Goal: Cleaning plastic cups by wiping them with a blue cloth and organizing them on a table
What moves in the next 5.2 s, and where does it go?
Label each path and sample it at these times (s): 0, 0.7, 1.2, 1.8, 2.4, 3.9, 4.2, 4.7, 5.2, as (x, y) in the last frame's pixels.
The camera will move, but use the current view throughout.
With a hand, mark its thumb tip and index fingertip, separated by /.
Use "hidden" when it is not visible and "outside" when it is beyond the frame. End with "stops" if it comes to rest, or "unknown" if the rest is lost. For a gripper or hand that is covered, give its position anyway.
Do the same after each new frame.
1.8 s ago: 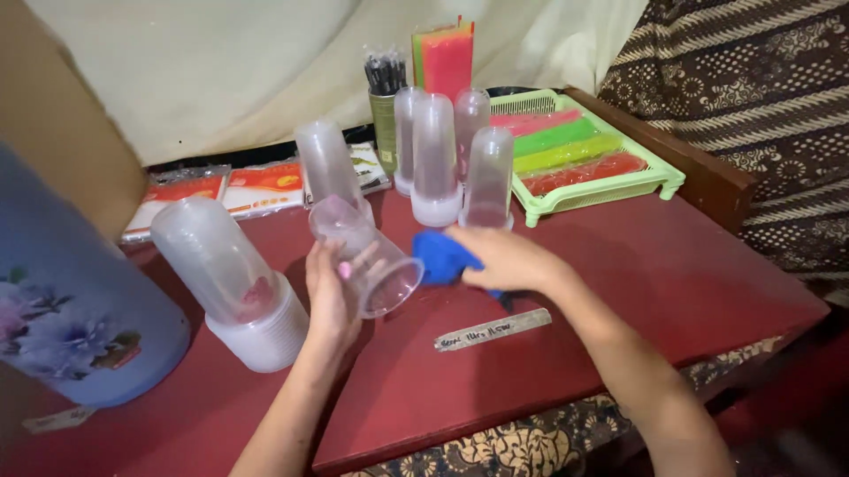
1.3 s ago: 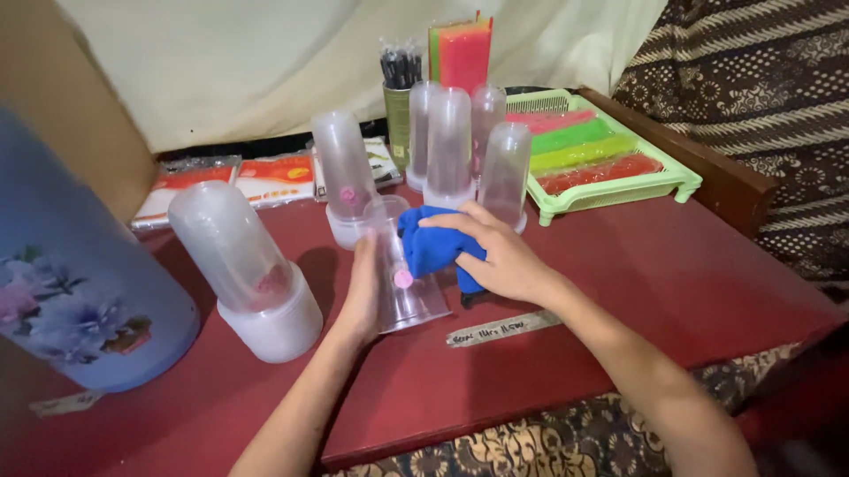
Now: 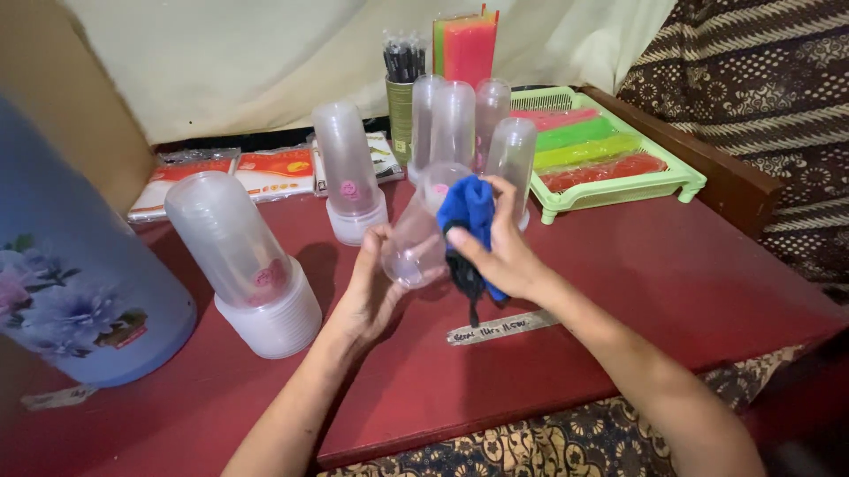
clear plastic cup with pink sticker: (424, 228) (393, 235) (380, 231) (374, 230) (412, 252) (420, 272) (396, 267) (424, 289) (383, 261)
blue cloth with black trim: (470, 233) (452, 244) (432, 250) (431, 245) (461, 210) (451, 231) (424, 288) (442, 245) (413, 333)
left hand: (370, 228)/(396, 230) (378, 236)/(413, 221) (364, 226)/(392, 212) (355, 229)/(379, 218) (392, 227)/(399, 219) (406, 244)/(409, 240) (352, 212)/(396, 221) (410, 245)/(422, 243) (337, 223)/(385, 231)
right hand: (455, 236)/(481, 181) (455, 279)/(464, 211) (430, 303)/(415, 212) (451, 271)/(417, 225) (487, 238)/(456, 186) (455, 245)/(438, 196) (427, 298)/(406, 271) (453, 261)/(430, 221) (421, 332)/(392, 315)

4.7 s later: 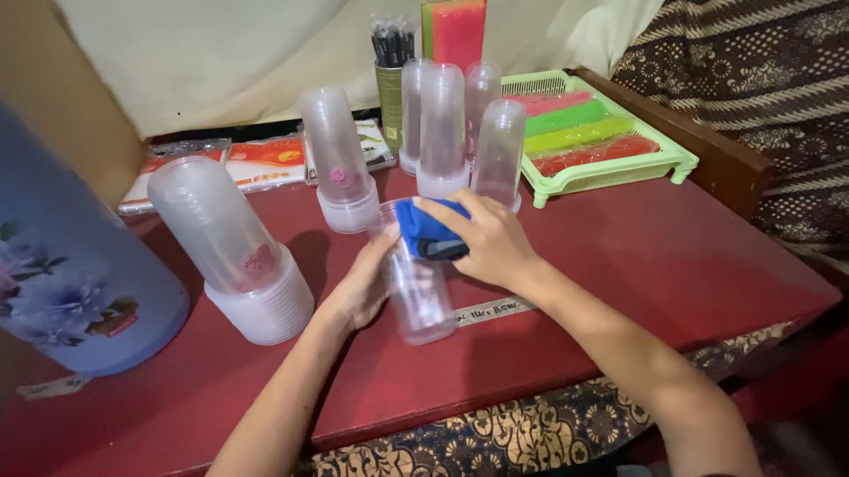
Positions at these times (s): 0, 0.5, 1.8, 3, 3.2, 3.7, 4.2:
clear plastic cup with pink sticker: (417, 273) (375, 245) (383, 262) (400, 277) (404, 265) (382, 254) (378, 246)
blue cloth with black trim: (434, 228) (404, 314) (416, 265) (433, 239) (431, 246) (409, 266) (405, 269)
left hand: (402, 228)/(415, 227) (328, 208)/(377, 216) (367, 220)/(392, 229) (367, 207)/(406, 222) (365, 205)/(401, 213) (343, 208)/(379, 213) (342, 214)/(374, 207)
right hand: (445, 244)/(420, 203) (413, 313)/(384, 297) (432, 278)/(398, 241) (431, 256)/(415, 212) (432, 256)/(415, 219) (413, 258)/(379, 264) (406, 265)/(376, 272)

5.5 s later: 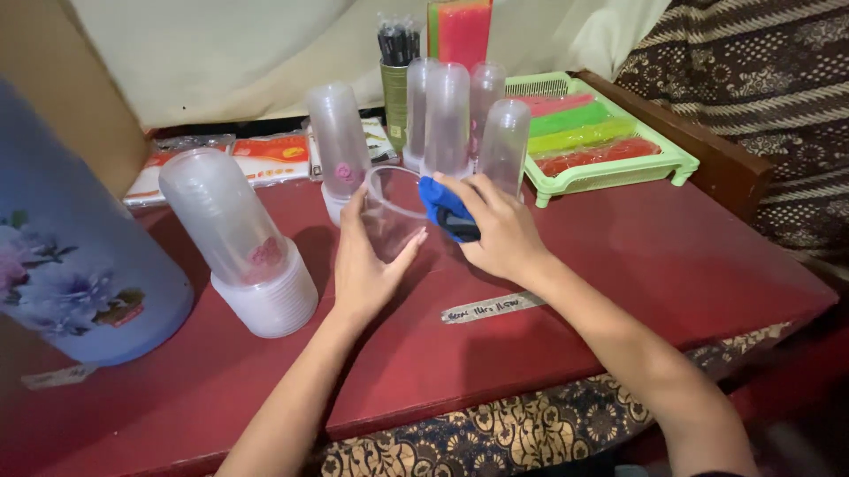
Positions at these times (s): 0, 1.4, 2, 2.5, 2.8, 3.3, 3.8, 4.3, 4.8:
clear plastic cup with pink sticker: (398, 216) (370, 218) (363, 227) (359, 227) (350, 228) (333, 220) (367, 230) (367, 230) (385, 238)
blue cloth with black trim: (448, 208) (455, 204) (446, 276) (445, 280) (439, 242) (443, 277) (450, 278) (454, 264) (461, 275)
left hand: (421, 238)/(362, 184) (409, 219)/(344, 176) (324, 202)/(359, 212) (329, 191)/(325, 202) (314, 193)/(324, 204) (301, 199)/(329, 196) (324, 202)/(382, 214) (328, 204)/(384, 222) (347, 204)/(393, 228)
right hand: (458, 230)/(439, 182) (463, 226)/(447, 185) (427, 273)/(430, 274) (422, 279)/(438, 285) (432, 269)/(436, 231) (437, 228)/(428, 209) (436, 283)/(430, 262) (445, 239)/(447, 225) (445, 275)/(441, 261)

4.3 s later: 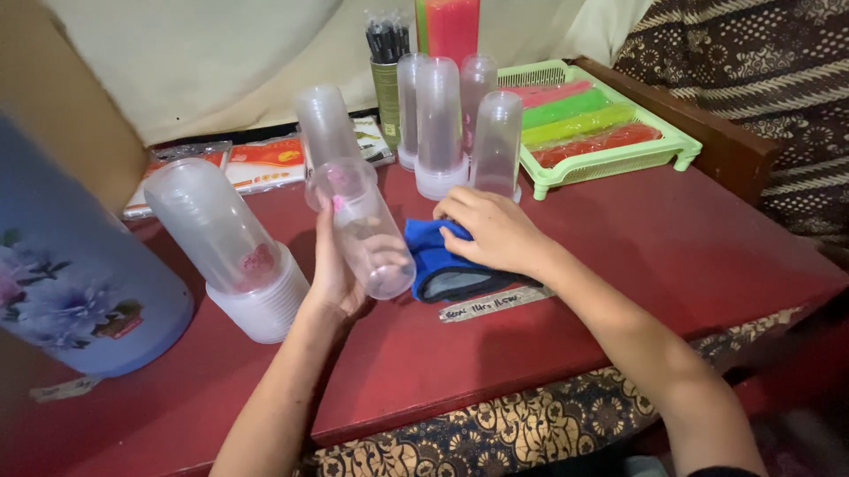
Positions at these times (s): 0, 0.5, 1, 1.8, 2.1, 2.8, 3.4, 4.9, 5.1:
clear plastic cup with pink sticker: (362, 229) (380, 237) (377, 239) (385, 235) (403, 192) (406, 246) (418, 253) (435, 164) (441, 160)
blue cloth with black trim: (451, 261) (457, 271) (472, 278) (463, 274) stops
left hand: (320, 204)/(380, 220) (340, 204)/(389, 226) (330, 209)/(391, 228) (348, 208)/(393, 220) (361, 202)/(388, 202) (421, 251)/(399, 197) (420, 249)/(407, 200) (432, 255)/(392, 186) (433, 258)/(392, 188)
right hand: (441, 235)/(442, 222) (441, 272)/(438, 258) (444, 281)/(438, 284) (424, 241)/(411, 215) (433, 204)/(421, 197) (412, 245)/(417, 196) (422, 244)/(418, 201) (437, 209)/(466, 150) (459, 183)/(469, 146)

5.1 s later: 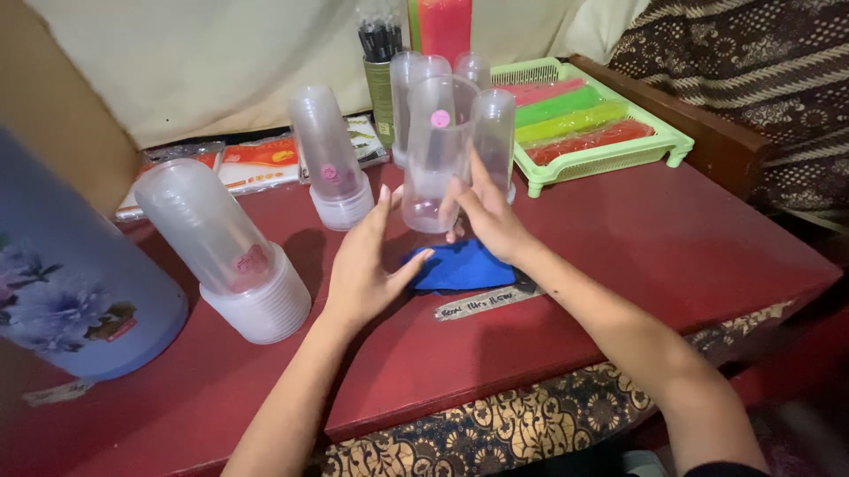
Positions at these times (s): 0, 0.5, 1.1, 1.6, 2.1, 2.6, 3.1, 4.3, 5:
clear plastic cup with pink sticker: (436, 156) (413, 172) (410, 186) (404, 192) (401, 189) (410, 181) (399, 171) (395, 178) (396, 180)
left hand: (430, 254)/(388, 184) (430, 246)/(383, 189) (426, 241)/(366, 180) (423, 239)/(359, 175) (422, 243)/(345, 172) (397, 246)/(355, 180) (402, 238)/(344, 177) (403, 239)/(375, 179) (402, 239)/(372, 177)
right hand: (455, 180)/(464, 143) (462, 172)/(435, 229) (449, 183)/(438, 243) (441, 193)/(413, 238) (450, 185)/(417, 233) (444, 180)/(422, 195) (421, 232)/(428, 163) (418, 234)/(422, 166) (416, 239)/(418, 168)

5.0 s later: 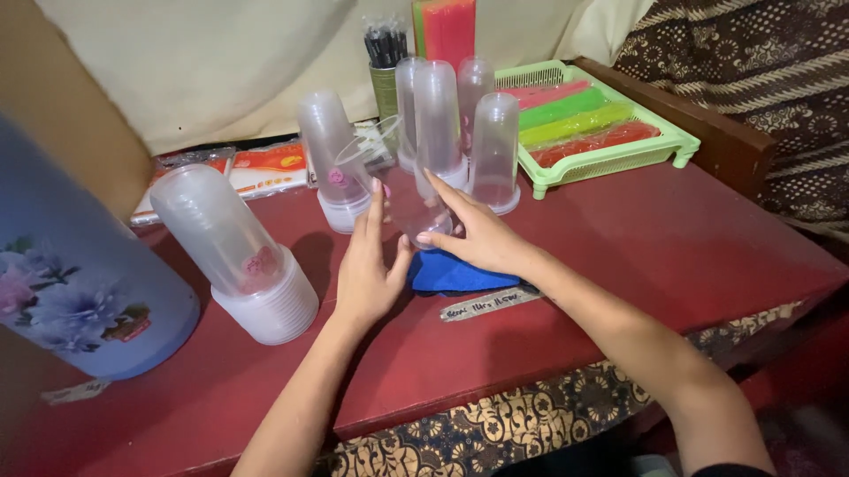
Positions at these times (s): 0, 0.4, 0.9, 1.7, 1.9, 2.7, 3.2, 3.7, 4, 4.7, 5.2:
clear plastic cup with pink sticker: (401, 183) (400, 184) (412, 165) (414, 169) (414, 164) (421, 158) (420, 158) (395, 160) (384, 171) (404, 170) (429, 168)
left hand: (407, 241)/(377, 180) (405, 241)/(377, 180) (421, 247)/(382, 183) (420, 243)/(383, 182) (419, 242)/(390, 182) (405, 241)/(386, 186) (405, 243)/(386, 190) (410, 244)/(392, 206) (416, 243)/(398, 206) (381, 230)/(343, 193) (398, 234)/(400, 237)
right hand: (421, 241)/(423, 171) (423, 241)/(426, 173) (431, 212)/(426, 177) (443, 190)/(419, 196) (440, 194)/(423, 185) (432, 217)/(430, 170) (422, 228)/(441, 154) (418, 234)/(431, 156) (421, 233)/(423, 160) (441, 202)/(478, 138) (443, 173)/(488, 109)

